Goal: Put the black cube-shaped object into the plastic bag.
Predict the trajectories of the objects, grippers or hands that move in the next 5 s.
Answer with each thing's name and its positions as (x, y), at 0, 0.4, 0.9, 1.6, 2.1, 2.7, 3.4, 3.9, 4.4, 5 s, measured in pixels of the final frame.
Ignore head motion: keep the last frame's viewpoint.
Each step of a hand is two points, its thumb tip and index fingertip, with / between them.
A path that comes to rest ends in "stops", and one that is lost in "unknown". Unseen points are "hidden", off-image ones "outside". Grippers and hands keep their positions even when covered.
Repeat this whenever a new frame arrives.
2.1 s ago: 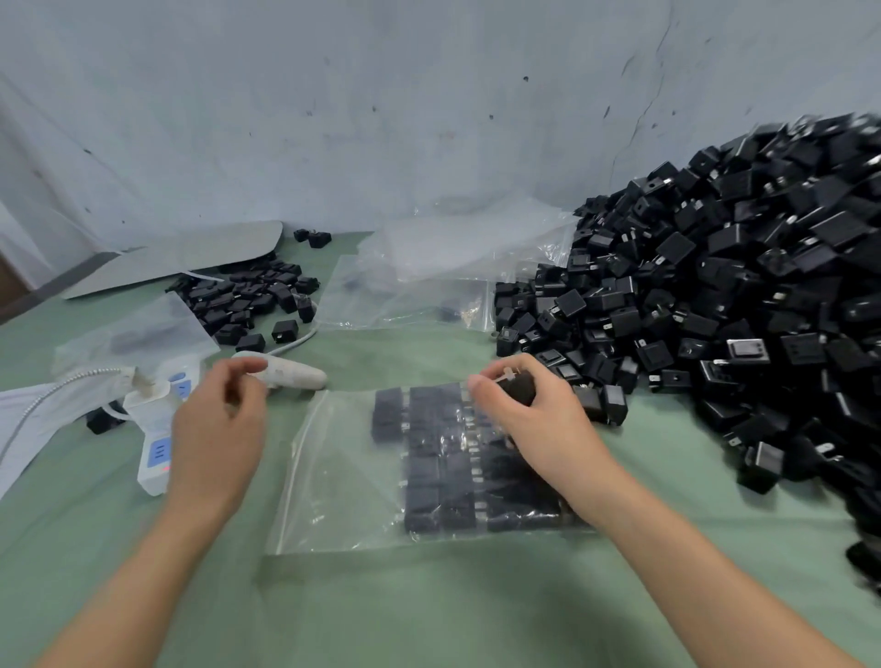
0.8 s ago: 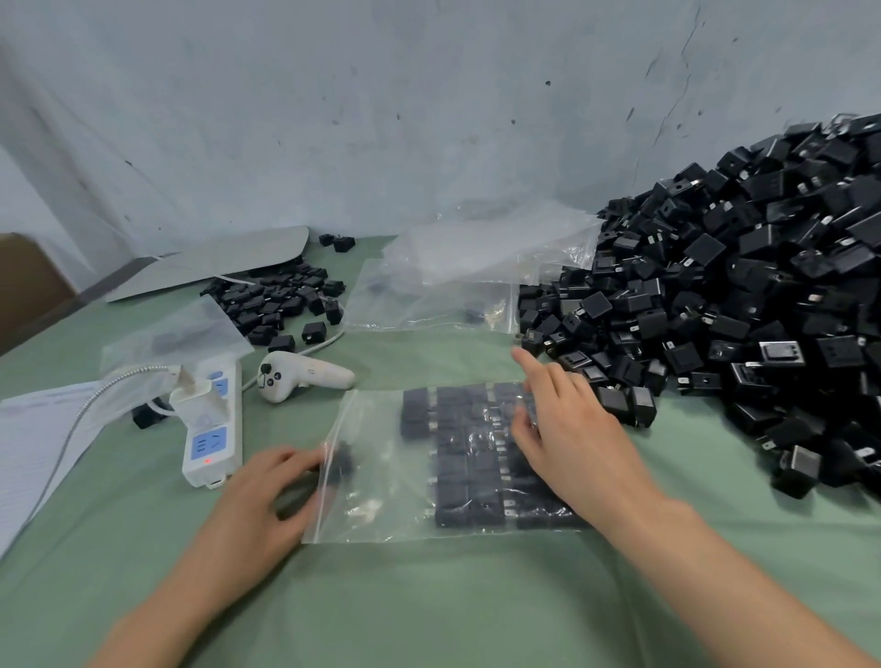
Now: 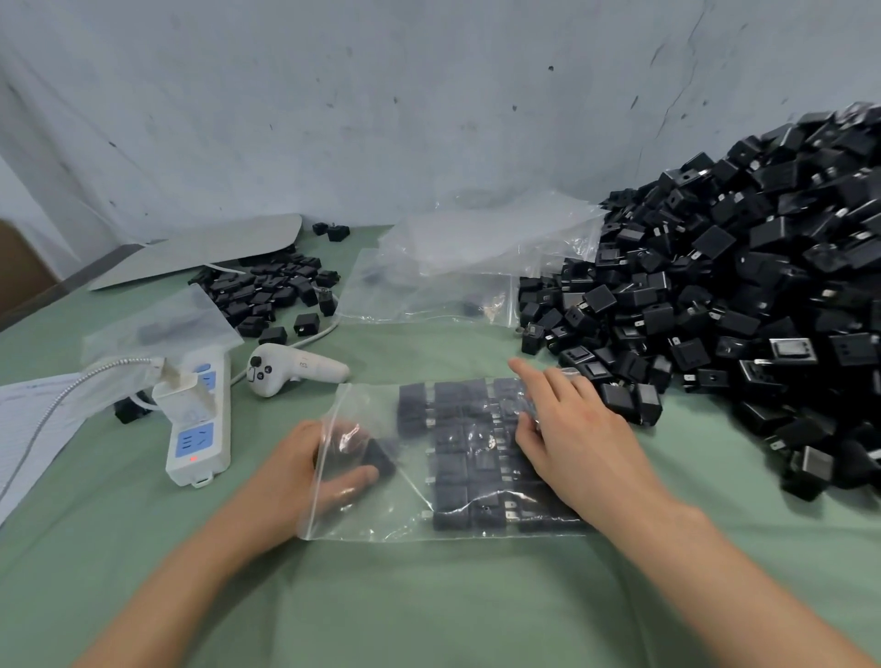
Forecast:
black cube charger: (376, 459) (404, 445) stops
black cube charger: hidden hidden hidden (563, 387) (481, 410) (433, 410) (316, 450) (333, 473) (348, 455) (366, 472)
black cube charger: hidden hidden hidden hidden (522, 456) (504, 477) hidden hidden hidden hidden
left hand: (376, 475)/(375, 446) (401, 465)/(390, 453) (392, 445)/(396, 449) (298, 424)/(336, 410) (499, 422)/(494, 385) (433, 425)/(437, 379) (315, 472)/(318, 426) (325, 496)/(330, 430) (331, 479)/(325, 395) (360, 492)/(360, 398)
right hand: (525, 418)/(517, 364) (523, 418)/(515, 365) (522, 417)/(514, 363) (544, 379)/(541, 332) (486, 391)/(477, 363) (461, 408)/(452, 413) (506, 416)/(490, 403) (513, 419)/(497, 409) stops

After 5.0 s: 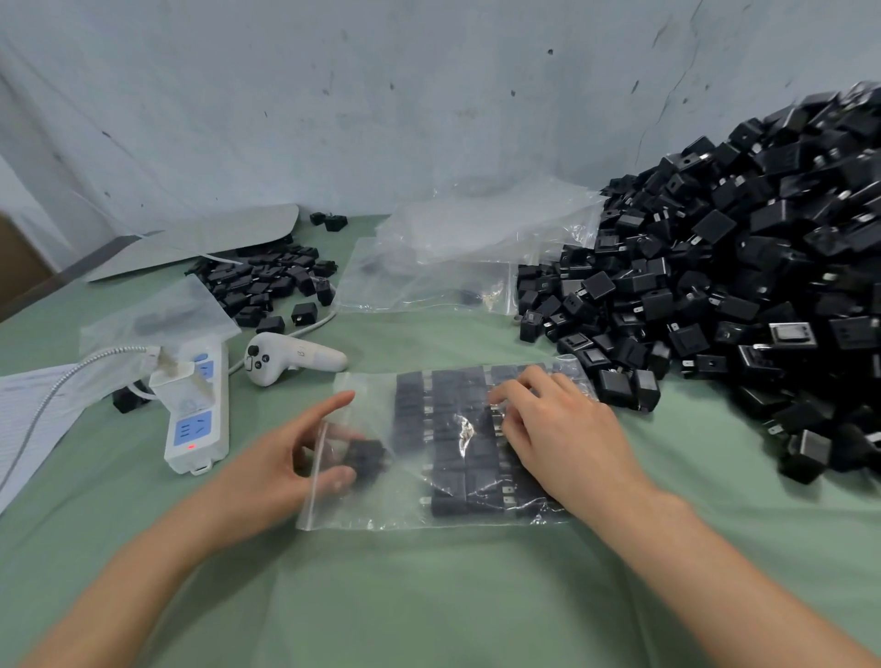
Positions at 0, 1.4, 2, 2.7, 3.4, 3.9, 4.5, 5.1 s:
black cube charger: (363, 459) (398, 463) (406, 465) stops
black cube charger: hidden hidden hidden (518, 442) (281, 440) (347, 480) (353, 480) (341, 473)
left hand: (358, 478)/(358, 385) (353, 411)/(368, 420) (351, 407)/(363, 415) (528, 419)/(533, 420) (283, 428)/(286, 424) (294, 484)/(325, 415) (332, 489)/(339, 405) (332, 431)/(354, 405)
right hand: (508, 410)/(492, 400) (507, 407)/(491, 397) (509, 401)/(491, 390) (483, 352)/(463, 343) (500, 409)/(494, 364) (495, 418)/(493, 375) stops

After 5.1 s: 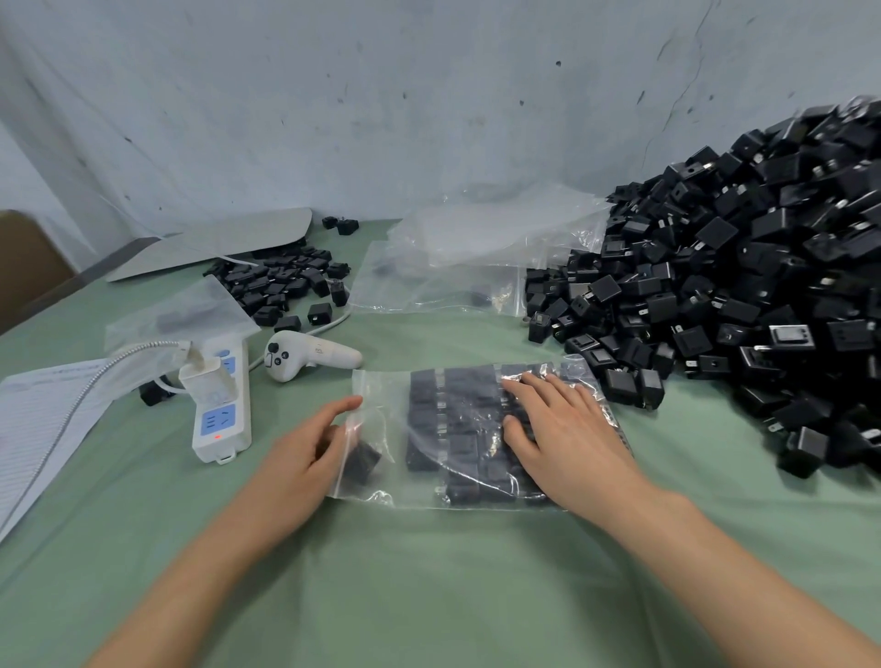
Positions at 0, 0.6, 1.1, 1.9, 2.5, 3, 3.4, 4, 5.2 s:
black cube charger: (359, 463) (377, 481) (397, 486) (418, 488) stops
handful of black cube chargers: hidden hidden hidden hidden (639, 369) (639, 369) (651, 361) (654, 376) (679, 384)
left hand: (351, 423)/(372, 399) (379, 455)/(372, 401) (361, 455)/(366, 409) (374, 452)/(380, 407) (319, 358)/(321, 336) (326, 344)/(330, 326) (310, 346)/(310, 328) (305, 355)/(313, 333) (406, 372)/(414, 364)
right hand: (509, 411)/(505, 372) (511, 412)/(505, 372) (510, 411)/(504, 370) (511, 411)/(500, 374) (632, 370)/(634, 326) (591, 383)/(616, 326) (598, 373)/(619, 357) (615, 389)/(621, 367) (503, 413)/(498, 373)

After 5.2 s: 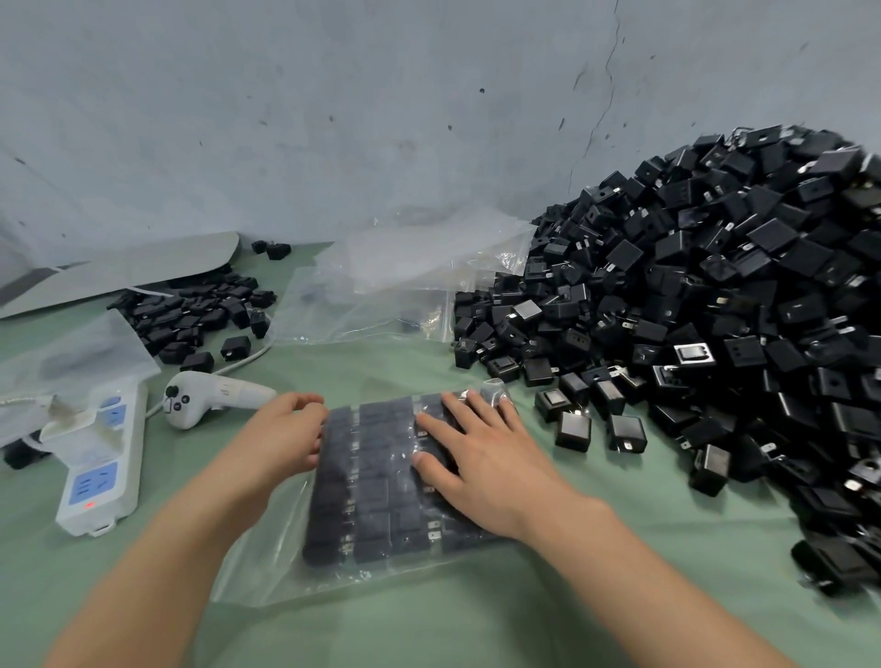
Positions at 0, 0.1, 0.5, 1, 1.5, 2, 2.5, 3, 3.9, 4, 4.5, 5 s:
black cube charger: (574, 431) (574, 431) (574, 431) (588, 425) (604, 417) (623, 408) (547, 424) (460, 453) (213, 484) (221, 482) (257, 495) (282, 466)
handful of black cube chargers: (592, 409) (592, 409) (592, 409) (584, 402) (576, 408) (631, 364) (555, 390) (488, 407) (468, 390) (459, 392) (444, 390) (419, 437)
left hand: (316, 412)/(327, 403) (317, 413)/(326, 404) (307, 410)/(314, 402) (228, 433)/(234, 412) (176, 433)/(186, 408) (173, 422)/(182, 393) (232, 402)/(246, 374) (481, 462)/(456, 425) (224, 494)/(225, 467) (233, 491)/(229, 463) (244, 516)/(243, 483) (275, 484)/(270, 460)
right hand: (418, 452)/(417, 407) (417, 452)/(417, 407) (418, 439)/(416, 398) (539, 409)/(561, 375) (535, 414)/(552, 391) (651, 314)/(611, 312) (587, 352)/(525, 343) (522, 373)/(476, 369) (483, 344)/(456, 357) (472, 345)/(448, 352) (429, 378)/(429, 360) (399, 444)/(403, 401)

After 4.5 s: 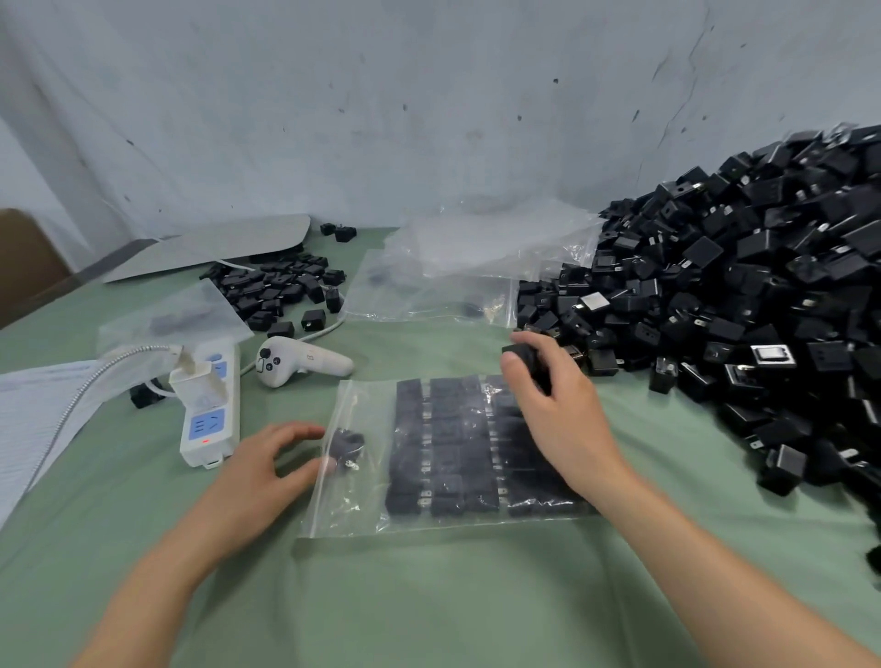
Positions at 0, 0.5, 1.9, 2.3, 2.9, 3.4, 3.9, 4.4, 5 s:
black cube charger: (347, 446) (364, 426) (386, 395) stops
black cube charger: hidden (488, 411) (489, 411) (463, 392) (282, 420) (339, 439) (350, 438) (382, 421) (383, 418)
black cube charger: hidden hidden hidden hidden (504, 389) (501, 404) stops
handful of black cube chargers: (527, 366) (495, 409) (499, 408) (491, 398) (510, 394) (505, 408) stops
left hand: (334, 464)/(333, 435) (357, 441)/(352, 420) (324, 364)/(335, 355) (470, 394)/(467, 372) (277, 409)/(269, 390) (345, 440)/(352, 424) (340, 456)/(352, 434) (381, 430)/(372, 411) (370, 427)/(368, 409)
right hand: (509, 355)/(508, 340) (473, 415)/(476, 377) (468, 420)/(473, 384) (459, 418)/(465, 366) (491, 396)/(487, 370) (490, 410)/(485, 386) stops

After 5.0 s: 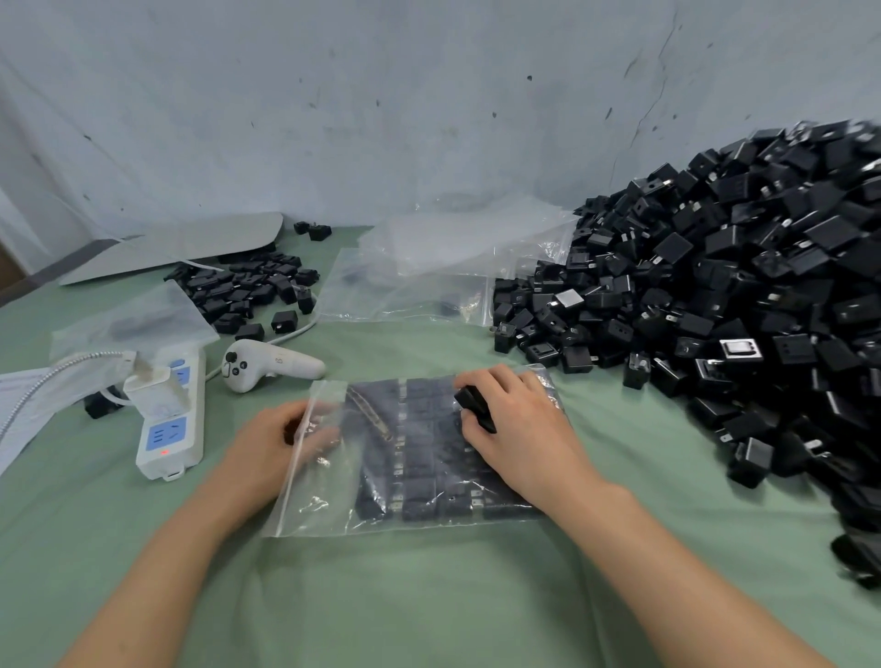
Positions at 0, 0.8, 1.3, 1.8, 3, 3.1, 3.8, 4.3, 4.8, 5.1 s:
black cube charger: (475, 406) (446, 372) (416, 383) (287, 350) (331, 452) (334, 450) (350, 445) stops
black cube charger: hidden hidden hidden (506, 389) (486, 403) (482, 409) (500, 385) (452, 394) (414, 414) (292, 408)
handful of black cube chargers: (479, 410) (470, 407) (452, 430) (501, 406) (489, 406) (485, 412) (501, 388) (465, 426) (460, 423) (472, 393)
left hand: (341, 431)/(339, 412) (457, 409)/(444, 347) (431, 397)/(416, 371) (275, 357)/(280, 335) (318, 470)/(304, 401) (321, 466)/(309, 397) (299, 443)/(287, 381) (425, 383)/(436, 364) (412, 411)/(407, 373) (290, 406)/(279, 405)
right hand: (464, 409)/(457, 385) (439, 358)/(429, 355) (422, 376)/(406, 378) (478, 359)/(480, 372) (466, 394)/(464, 395) (463, 400)/(461, 395) (470, 371)/(466, 393) (454, 375)/(430, 379) (419, 388)/(404, 380) (441, 389)/(437, 355)

